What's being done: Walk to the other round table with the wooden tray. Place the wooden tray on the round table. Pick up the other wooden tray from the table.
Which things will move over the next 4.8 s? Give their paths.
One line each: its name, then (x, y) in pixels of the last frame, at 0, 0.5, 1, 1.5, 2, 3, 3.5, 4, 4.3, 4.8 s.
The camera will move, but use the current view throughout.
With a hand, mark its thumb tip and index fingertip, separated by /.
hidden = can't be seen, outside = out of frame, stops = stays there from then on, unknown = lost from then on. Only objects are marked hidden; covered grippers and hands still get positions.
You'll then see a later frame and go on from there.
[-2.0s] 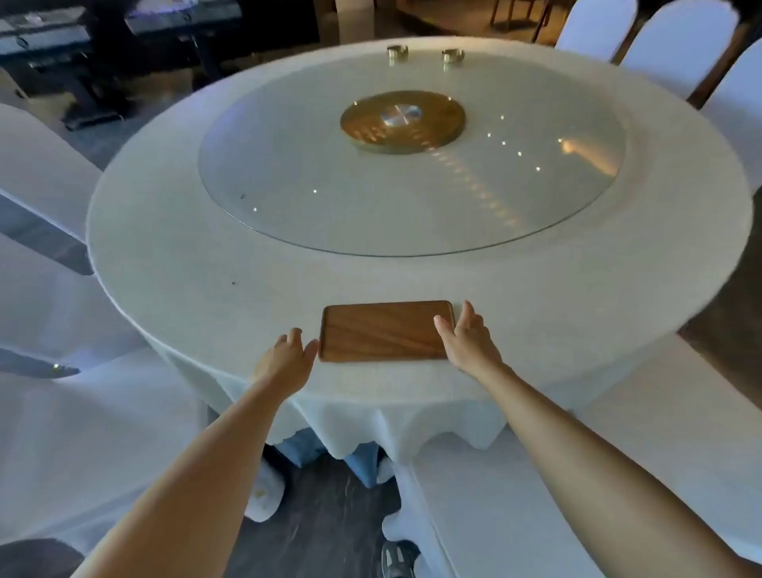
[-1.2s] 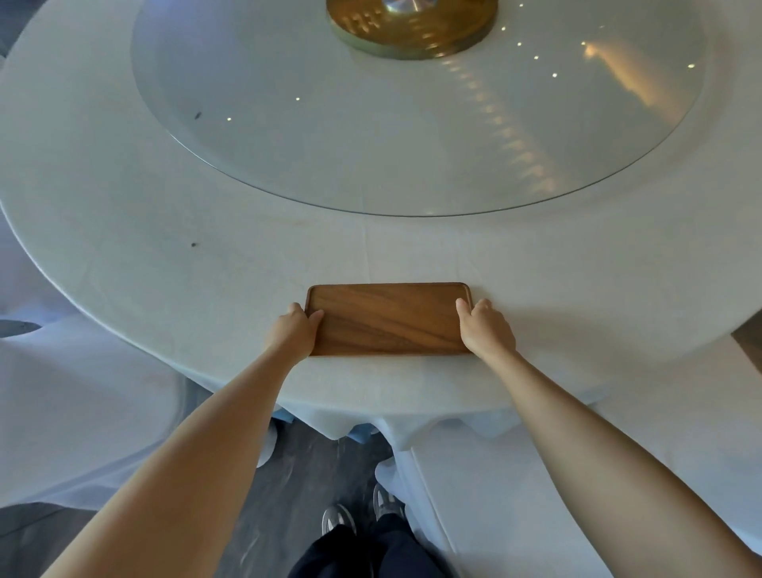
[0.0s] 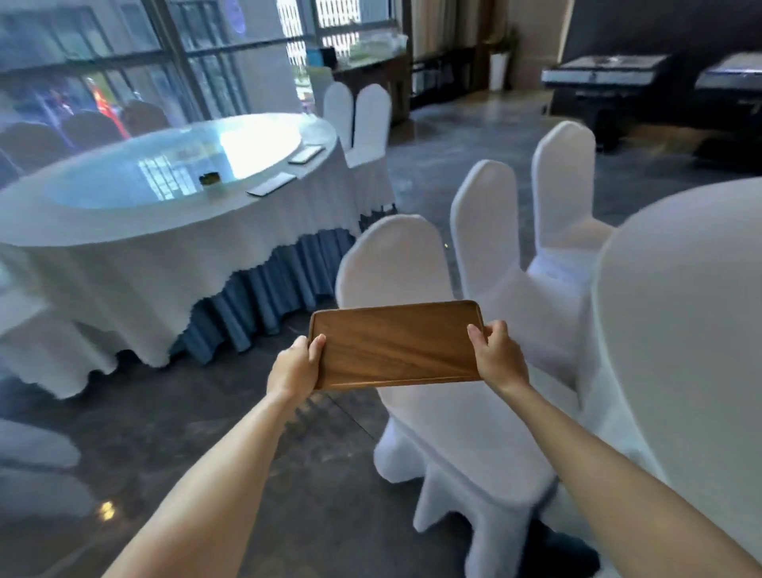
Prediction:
light brown wooden tray: (396, 344) (231, 271) (230, 202) (260, 178) (271, 175) stops
left hand: (318, 332)/(310, 360) (166, 273)/(164, 295) (186, 203)/(186, 219) (228, 179)/(231, 193) (243, 178)/(245, 191) (250, 188)/(253, 198) (250, 188)/(251, 198) (244, 180)/(244, 189) (258, 163)/(257, 171) (289, 157)/(289, 167)
right hand: (472, 322)/(483, 331) (284, 244)/(300, 250) (268, 183)/(278, 190) (288, 162)/(295, 169) (293, 161)/(297, 168) (290, 169)/(293, 173) (289, 169)/(291, 172) (290, 162)/(294, 165) (298, 146)/(303, 149) (315, 137)/(320, 141)

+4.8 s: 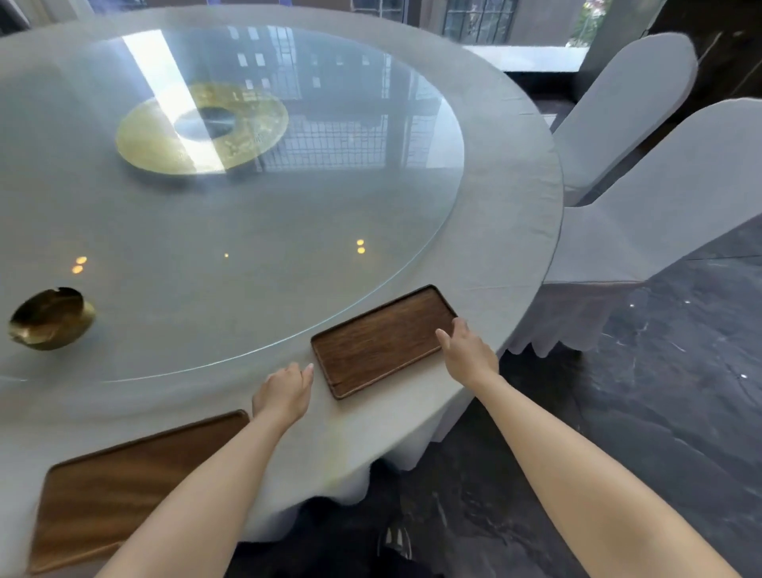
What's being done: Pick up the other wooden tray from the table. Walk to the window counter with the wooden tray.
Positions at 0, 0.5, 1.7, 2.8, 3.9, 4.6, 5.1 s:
dark brown wooden tray: (385, 341) (388, 341) (146, 473) (157, 482) (342, 445) outside outside
left hand: (305, 361)/(295, 380) (321, 352)/(308, 367) (26, 480)/(36, 496) (50, 493)/(58, 516) (262, 408)/(256, 432) outside/(735, 364) outside
right hand: (440, 327)/(454, 327) (454, 310)/(462, 321) (245, 439)/(258, 459) (237, 445)/(262, 459) (434, 456)/(430, 476) outside outside

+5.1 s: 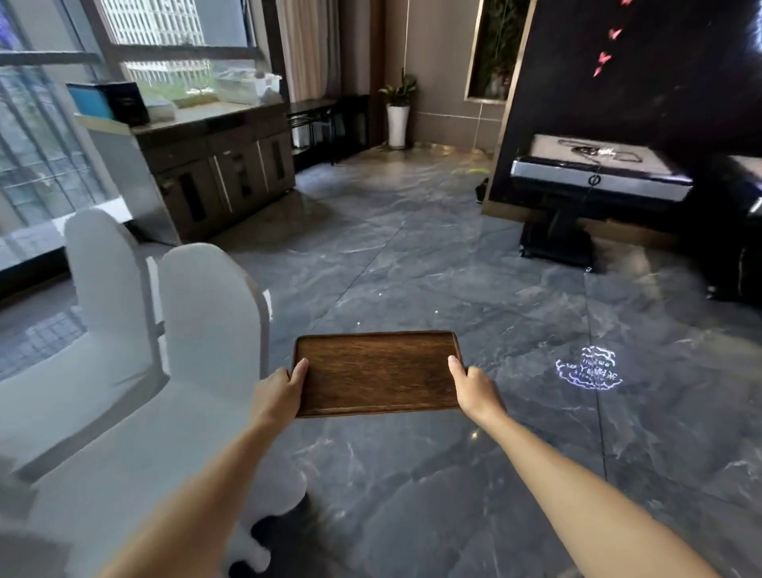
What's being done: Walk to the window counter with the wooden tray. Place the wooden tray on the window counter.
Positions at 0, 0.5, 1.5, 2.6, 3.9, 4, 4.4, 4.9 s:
dark brown wooden tray: (377, 373) (377, 238) (304, 141) (245, 107) (192, 106) (190, 107) stops
left hand: (301, 359)/(294, 394) (332, 231)/(331, 247) (277, 139)/(279, 150) (226, 106)/(227, 116) (177, 104)/(178, 113) (176, 105)/(176, 113) stops
right hand: (451, 354)/(458, 380) (420, 225)/(424, 245) (327, 132)/(330, 144) (260, 99)/(264, 109) (203, 100)/(208, 107) (200, 100)/(205, 107) stops

